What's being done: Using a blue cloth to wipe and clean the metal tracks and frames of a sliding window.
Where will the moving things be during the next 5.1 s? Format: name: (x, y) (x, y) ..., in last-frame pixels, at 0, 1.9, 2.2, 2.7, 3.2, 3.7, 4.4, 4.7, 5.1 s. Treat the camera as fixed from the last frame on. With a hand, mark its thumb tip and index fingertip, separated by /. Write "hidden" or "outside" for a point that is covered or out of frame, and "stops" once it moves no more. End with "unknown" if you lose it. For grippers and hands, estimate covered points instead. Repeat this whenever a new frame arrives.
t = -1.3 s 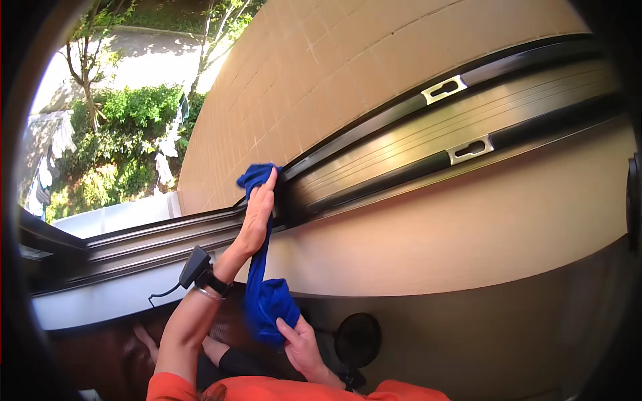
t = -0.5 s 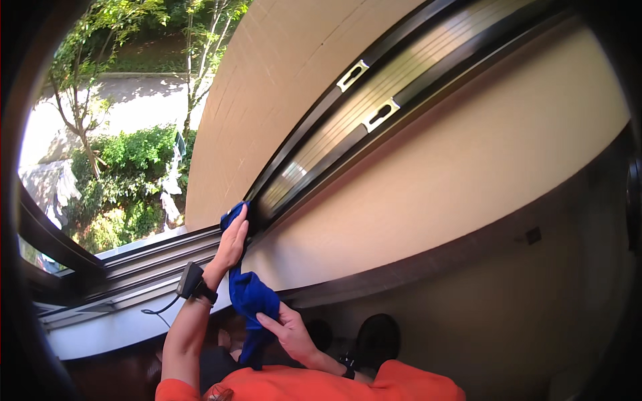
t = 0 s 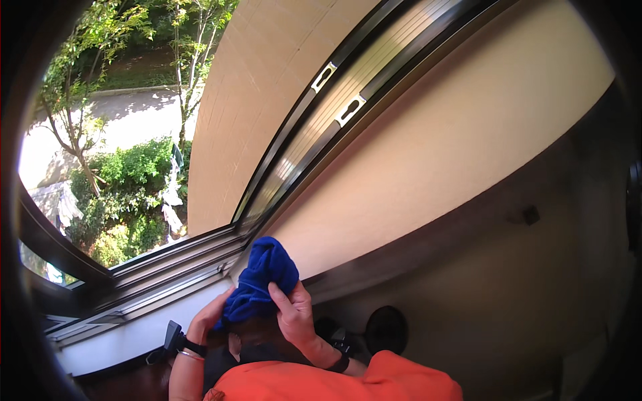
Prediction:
blue cloth: (263, 279) (266, 282) (243, 299) (184, 287) (216, 285) (206, 293) (208, 296) (235, 303) (167, 280)
left hand: (234, 285)/(249, 291) (285, 349)/(295, 328) (267, 342)/(273, 323) (231, 306)/(229, 294) (263, 285)/(260, 274) (220, 297)/(225, 281) (213, 294)/(218, 283) (210, 307)/(212, 309) (116, 275)/(125, 257)
right hand: (272, 286)/(269, 266) (247, 215)/(246, 200) (238, 249)/(238, 245) (190, 264)/(184, 253) (191, 272)/(189, 254) (210, 287)/(202, 280) (235, 289)/(220, 287) (262, 273)/(241, 268) (234, 305)/(226, 309)

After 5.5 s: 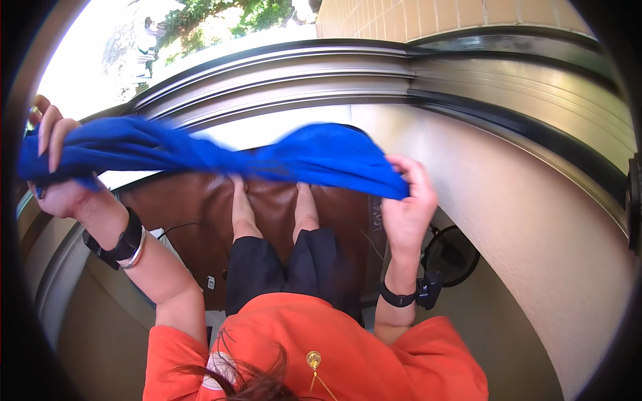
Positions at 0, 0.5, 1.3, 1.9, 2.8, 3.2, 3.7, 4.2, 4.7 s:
blue cloth: (216, 157) (335, 212) (370, 173) (493, 196) (384, 154) (361, 179) (401, 177) (376, 201) (380, 196)
right hand: (375, 180)/(383, 161) (346, 219)/(366, 187) (449, 161)/(458, 144) (441, 219)/(453, 205) (403, 165)/(407, 156) (409, 121)/(417, 103) (473, 155)/(483, 126) (395, 111)/(396, 105) (401, 112)/(398, 100)

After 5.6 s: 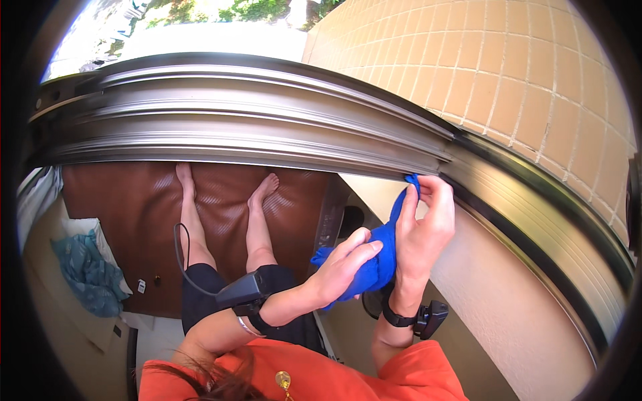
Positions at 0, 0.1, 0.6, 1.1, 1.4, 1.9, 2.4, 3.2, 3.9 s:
blue cloth: (376, 263) (379, 264) (379, 266) (356, 247) (335, 250) (281, 248) (289, 255) (224, 267) (168, 276)
left hand: (377, 241)/(378, 249) (377, 241)/(378, 249) (379, 242)/(382, 250) (362, 253)/(363, 240) (340, 287)/(335, 239) (281, 280)/(275, 234) (292, 291)/(285, 244) (241, 296)/(238, 251) (171, 284)/(177, 256)
right hand: (416, 187)/(420, 181) (414, 187)/(421, 184) (413, 184)/(416, 178) (390, 174)/(390, 163) (381, 175)/(390, 155) (336, 169)/(338, 151) (340, 173)/(343, 159) (273, 175)/(267, 148) (173, 165)/(174, 149)

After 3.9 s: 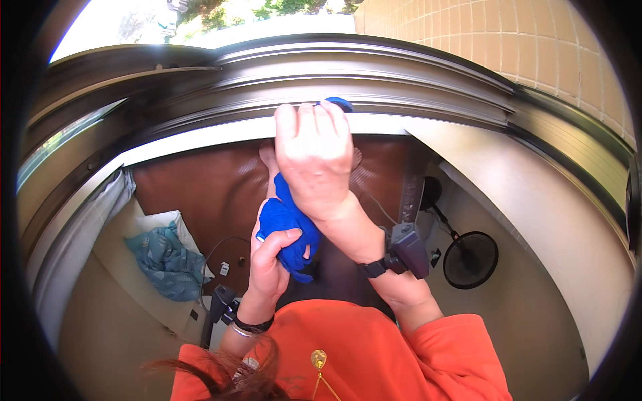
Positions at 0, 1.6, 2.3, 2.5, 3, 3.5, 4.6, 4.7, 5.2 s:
blue cloth: (291, 221) (432, 199) (468, 200) (470, 198) (516, 187) outside (495, 172) (488, 175) (413, 204)
left hand: (291, 231)/(295, 206) (441, 212)/(436, 194) (483, 201)/(479, 187) (486, 200)/(483, 186) (510, 240)/(511, 202) (468, 8)/outside (286, 151)/(339, 131) (286, 185)/(333, 149) (313, 205)/(286, 148)
right hand: (295, 124)/(296, 110) (442, 122)/(433, 110) (497, 136)/(494, 124) (503, 137)/(501, 126) (558, 135)/(561, 99) outside (578, 220)/(581, 145) (574, 219)/(573, 147) (491, 169)/(480, 157)

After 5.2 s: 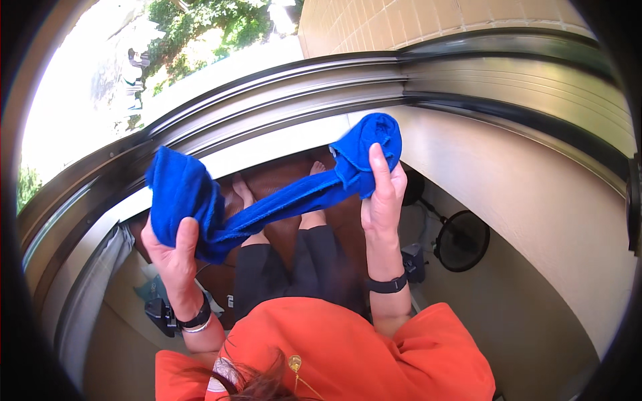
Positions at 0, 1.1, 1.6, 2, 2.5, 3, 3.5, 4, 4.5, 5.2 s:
blue cloth: (276, 206) (245, 161) (269, 207) (366, 170) (226, 168) (190, 230) (206, 223) (365, 178) (351, 179) (351, 144)
left hand: (186, 222)/(178, 190) (221, 169)/(231, 158) (191, 287)/(185, 229) (308, 211)/(302, 165) (197, 188)/(240, 140) (171, 229)/(174, 207) (180, 219)/(193, 203) (339, 172)/(369, 175) (321, 176)/(352, 173) (298, 155)/(337, 148)
right hand: (376, 147)/(368, 140) (278, 148)/(288, 115) (376, 117)/(328, 101) (413, 147)/(375, 94) (194, 162)/(180, 126) (143, 208)/(134, 201) (170, 178)/(158, 173) (383, 112)/(370, 96) (385, 106)/(389, 105) (375, 66)/(394, 73)

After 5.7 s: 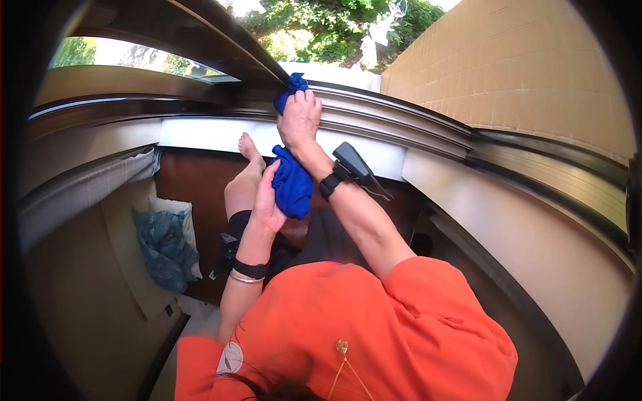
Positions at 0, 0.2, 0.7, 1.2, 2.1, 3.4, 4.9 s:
blue cloth: (291, 170) (333, 147) (355, 190) (342, 150) (378, 100) (405, 122) (416, 146)
left hand: (277, 159)/(296, 160) (314, 155)/(334, 159) (347, 174)/(365, 182) (331, 170)/(346, 171) (363, 65)/(369, 89) (452, 159)/(457, 158) (453, 170)/(465, 166)
right hand: (281, 111)/(290, 102) (361, 118)/(368, 103) (356, 128)/(369, 127) (375, 97)/(344, 77) (376, 108)/(389, 90) (422, 164)/(427, 156) (411, 177)/(413, 169)

